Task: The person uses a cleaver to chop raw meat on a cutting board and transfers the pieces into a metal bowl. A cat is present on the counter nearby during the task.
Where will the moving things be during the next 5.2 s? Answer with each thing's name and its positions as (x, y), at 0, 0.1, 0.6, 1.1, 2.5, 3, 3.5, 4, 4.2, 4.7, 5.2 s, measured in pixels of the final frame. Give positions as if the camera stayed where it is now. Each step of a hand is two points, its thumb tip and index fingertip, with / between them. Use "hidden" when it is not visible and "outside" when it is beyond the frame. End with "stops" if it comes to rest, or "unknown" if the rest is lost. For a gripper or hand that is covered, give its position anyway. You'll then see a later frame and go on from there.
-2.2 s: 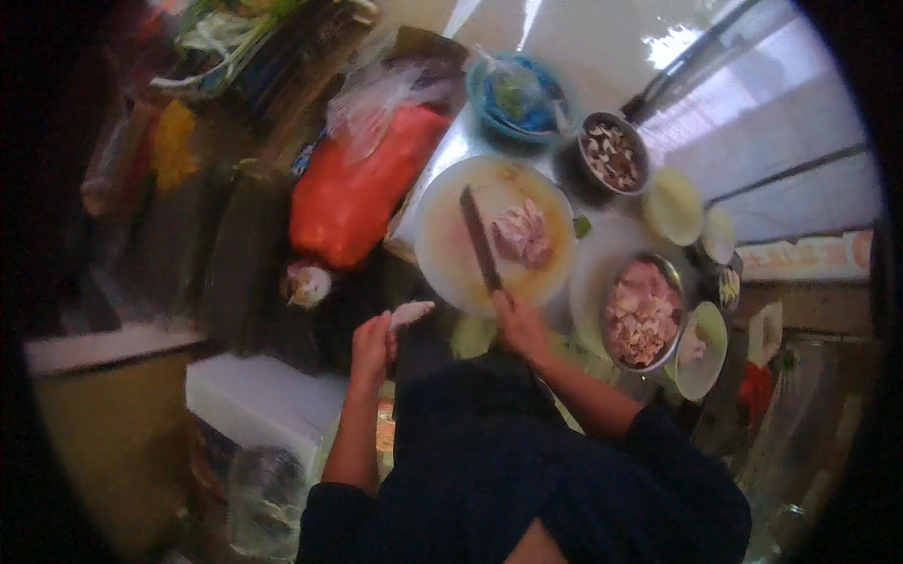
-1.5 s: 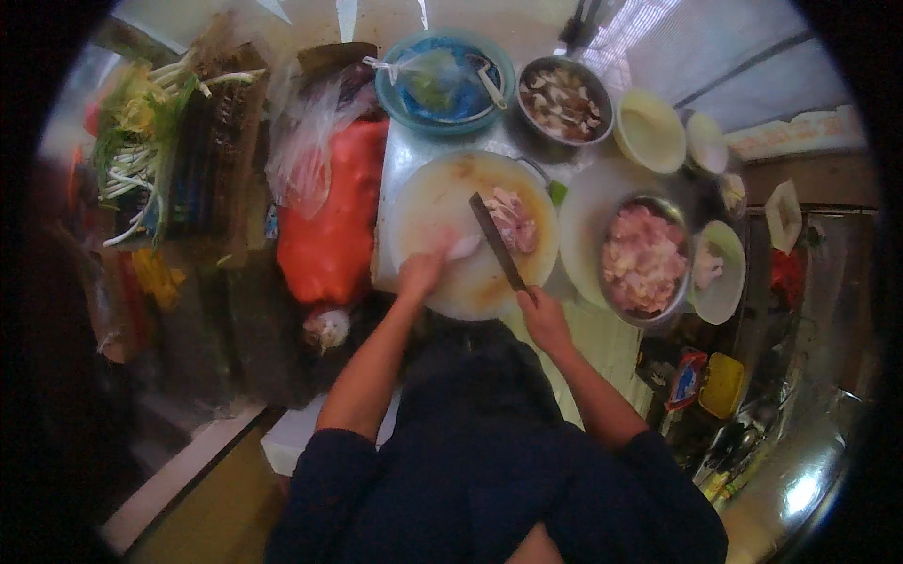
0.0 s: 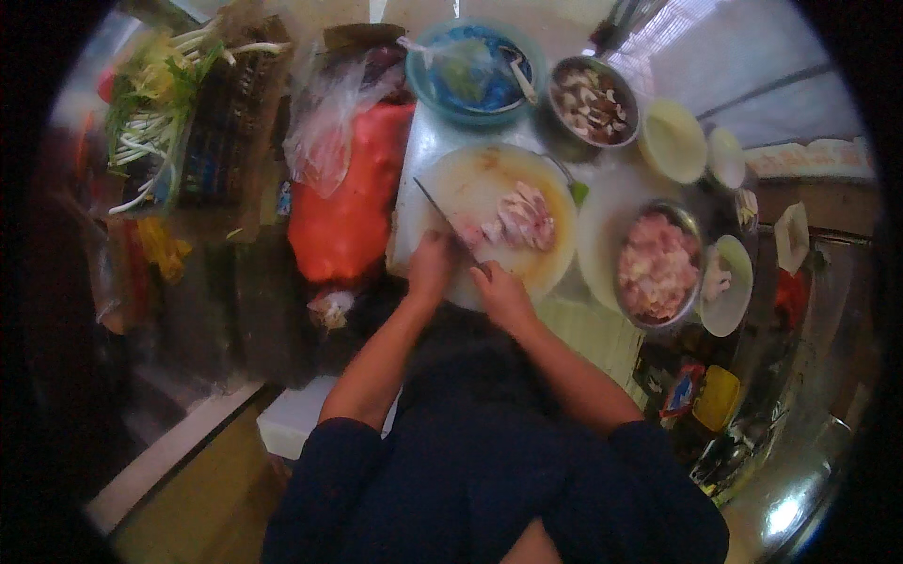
dark steel cleaver: (449, 224) (452, 223) (484, 270) (514, 262) (675, 302) (612, 279) (529, 300) (488, 225) (481, 241) (482, 225) (496, 275)
raw chicken slice: hidden hidden hidden hidden hidden (503, 220) (495, 231) (471, 231) (474, 232) (474, 233) hidden
left hand: (456, 248)/(450, 242) (457, 248)/(452, 243) (444, 251)/(432, 241) (453, 251)/(435, 227) (571, 253)/(579, 223) (489, 225)/(497, 209) (483, 243)/(479, 239) (468, 262)/(467, 244) (458, 258)/(462, 243) (461, 257)/(462, 248) (435, 221)/(434, 206)
right hand: (474, 272)/(484, 273) (478, 269)/(487, 275) (508, 314)/(515, 317) (533, 317)/(534, 314) (652, 348)/(637, 368) (601, 341)/(598, 356) (540, 356)/(545, 353) (505, 297)/(510, 276) (503, 294)/(509, 289) (506, 306)/(510, 290) (522, 328)/(527, 318)

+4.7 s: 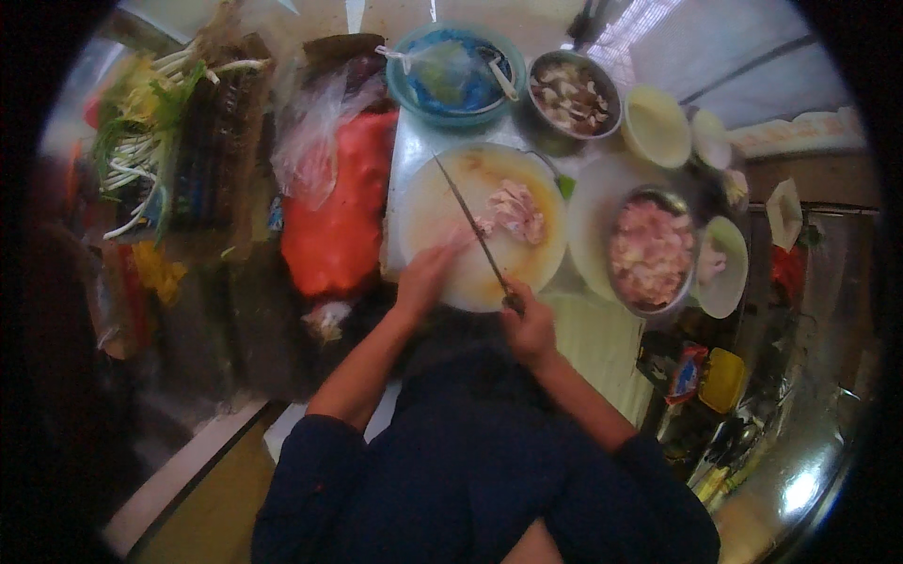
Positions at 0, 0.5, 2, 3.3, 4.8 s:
dark steel cleaver: (471, 226) (489, 274) (501, 270) (458, 229) (468, 270)
left hand: (453, 259)/(454, 250) (425, 225)/(423, 210) (504, 239)/(504, 226) (448, 257)/(442, 248) (519, 213)/(519, 202)
right hand: (502, 304)/(504, 288) (519, 324)/(524, 314) (519, 297)/(518, 294) (500, 311)/(502, 292) (492, 306)/(499, 301)

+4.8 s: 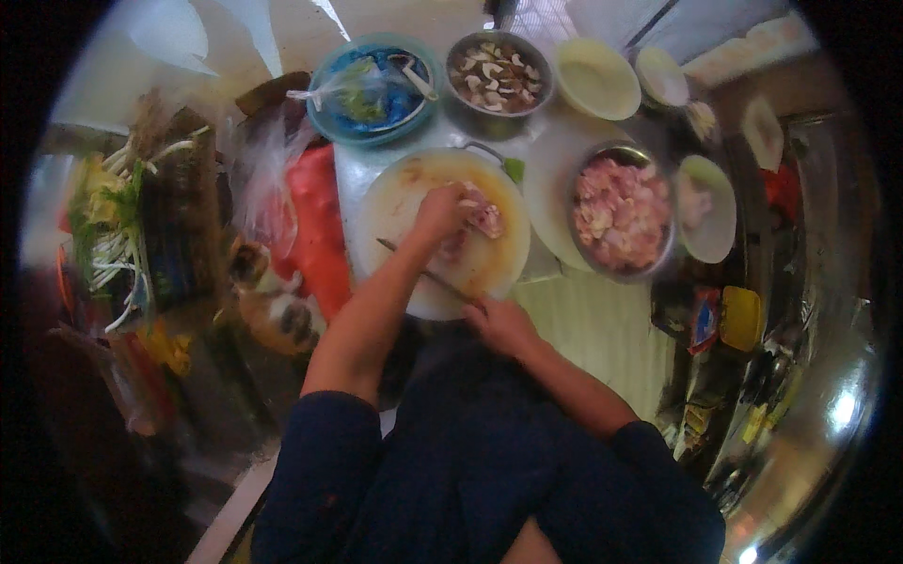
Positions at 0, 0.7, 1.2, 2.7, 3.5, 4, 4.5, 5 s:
dark steel cleaver: (437, 279) (443, 222) (452, 248) (455, 263) (445, 233) (433, 252) (421, 258) (406, 252)
thin raw chicken strip: (470, 197) (416, 249) (406, 266) hidden hidden hidden hidden hidden
thick raw chicken strip: hidden hidden hidden (485, 215) (403, 252) (398, 260) stops
left hand: (473, 210)/(472, 199) (392, 274)/(391, 266) (394, 274)/(392, 269) (469, 207)/(469, 198) (399, 270)/(381, 260) (401, 267)/(384, 256) (403, 266)/(387, 257) (398, 277)/(384, 270)
right hand: (467, 310)/(477, 301) (479, 275)/(487, 263) (489, 299)/(494, 286) (481, 296)/(488, 292) (478, 279)/(485, 272) (471, 292)/(478, 287) (461, 301)/(464, 287) (452, 314)/(453, 295)

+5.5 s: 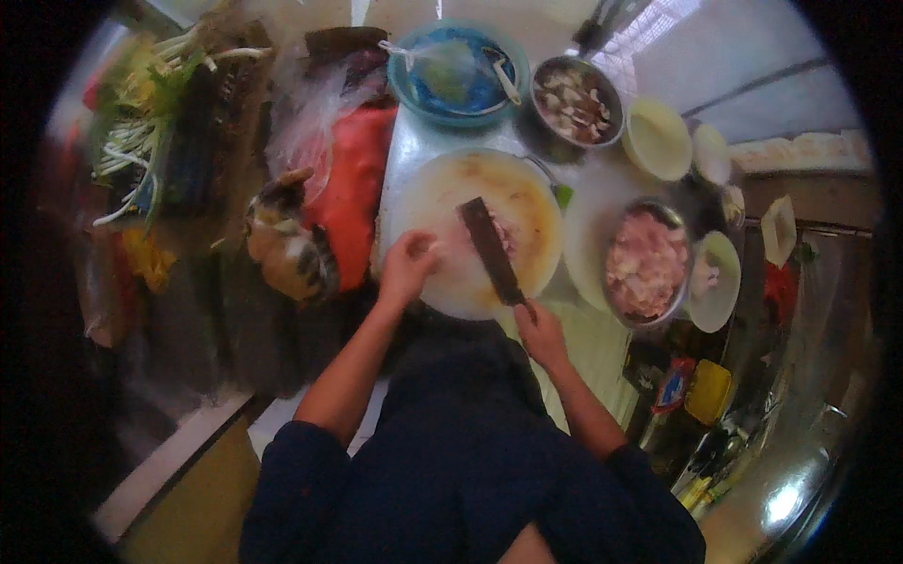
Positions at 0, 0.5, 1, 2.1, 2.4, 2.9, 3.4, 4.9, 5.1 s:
dark steel cleaver: (491, 252) (537, 251) (470, 240) (688, 294) (720, 272) (643, 228) (726, 270) (713, 257) (587, 251)
pile of chopped raw meat: (504, 235) (479, 236) (448, 239) hidden hidden hidden hidden hidden hidden
whole raw chicken drumstick: hidden hidden hidden hidden hidden (709, 277) (709, 277) (529, 298) (479, 262)
left hand: (437, 252)/(431, 239) (453, 261)/(435, 213) (463, 265)/(455, 208) (405, 266)/(391, 229) (381, 303)/(366, 284) (372, 282)/(366, 266) (505, 208)/(494, 186) (442, 272)/(467, 272) (404, 237)/(428, 233)
right hand: (517, 307)/(517, 307) (532, 295)/(534, 311) (473, 290)/(477, 299) (655, 320)/(645, 335) (669, 300)/(659, 309) (614, 297)/(623, 291) (693, 306)/(684, 312) (689, 321)/(684, 326) (596, 317)/(596, 328)

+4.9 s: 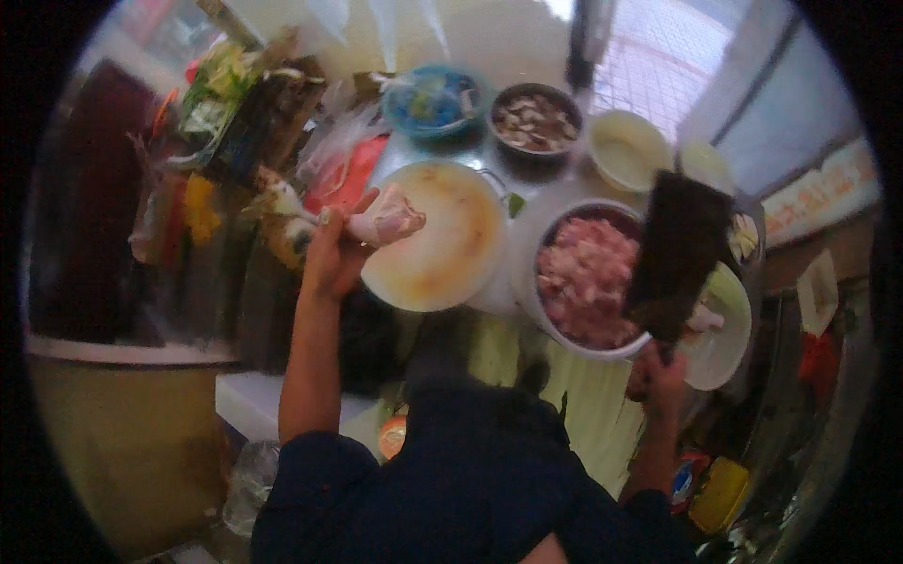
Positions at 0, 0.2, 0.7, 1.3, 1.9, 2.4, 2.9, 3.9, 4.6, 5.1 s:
dark steel cleaver: (676, 255) (518, 249) (463, 240) (430, 228) (443, 229) (423, 231) (429, 206) (411, 223) (408, 193) (428, 241)
whole raw chicken drumstick: (382, 220) (383, 217) (424, 243) (413, 241) (402, 223) (409, 242) (410, 230) (401, 239) (400, 237) (347, 215)
left hand: (337, 202)/(357, 208) (350, 205)/(367, 207) (409, 235)/(408, 237) (401, 236)/(400, 239) (390, 213)/(395, 219) (406, 236)/(405, 238) (402, 225)/(403, 229) (397, 237)/(395, 233) (392, 235)/(389, 230) (347, 218)/(349, 221)
right hand: (649, 340)/(647, 351) (522, 320)/(527, 338) (459, 283)/(473, 295) (428, 269)/(442, 279) (448, 271)/(458, 280) (423, 271)/(436, 279) (434, 251)/(443, 265) (421, 273)/(431, 281) (373, 244)/(391, 225) (446, 273)/(451, 294)

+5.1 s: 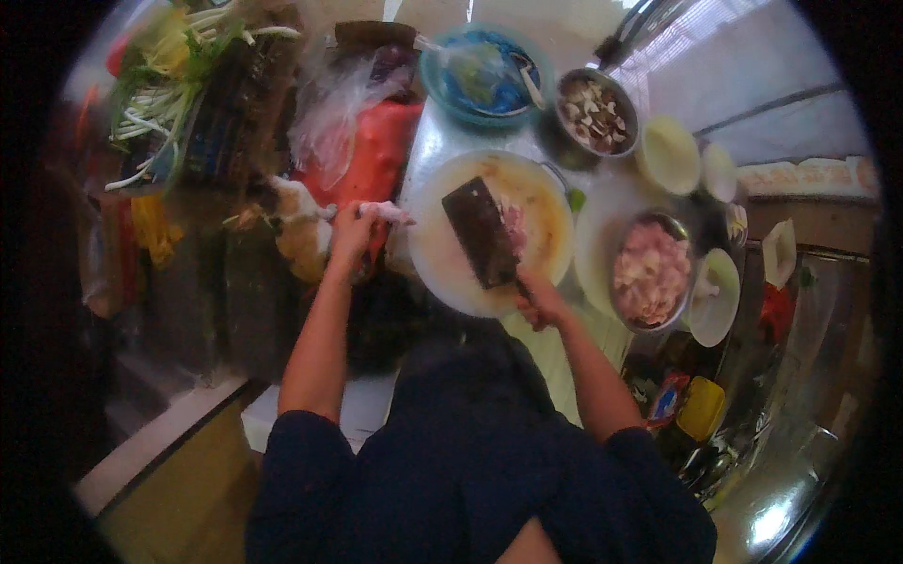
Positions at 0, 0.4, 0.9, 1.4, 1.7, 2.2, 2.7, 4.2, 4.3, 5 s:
dark steel cleaver: (481, 233) (451, 262) (493, 232) (487, 203) (463, 226) (487, 257) (444, 225) (496, 251) (499, 250) (457, 250)
whole raw chicken drumstick: (384, 213) (404, 261) (462, 238) (462, 240) (457, 241) (442, 238) (443, 242) hidden hidden hidden
small raw chicken chunk: hidden hidden hidden hidden (519, 269) (519, 269) (519, 269) (512, 242) (504, 240) (463, 251)
left hand: (372, 209)/(372, 212) (383, 251)/(394, 256) (440, 252)/(424, 252) (443, 254)/(440, 241) (447, 253)/(441, 242) (426, 246)/(424, 235) (444, 249)/(437, 237) (508, 258)/(502, 239) (498, 254)/(491, 236) (453, 261)/(445, 255)
right hand: (513, 271)/(513, 287) (484, 308)/(488, 301) (519, 292)/(520, 287) (515, 290)/(516, 271) (487, 271)/(494, 264) (513, 303)/(515, 307) (469, 273)/(475, 267) (512, 293)/(508, 298) (518, 292)/(514, 298) (483, 300)/(489, 295)

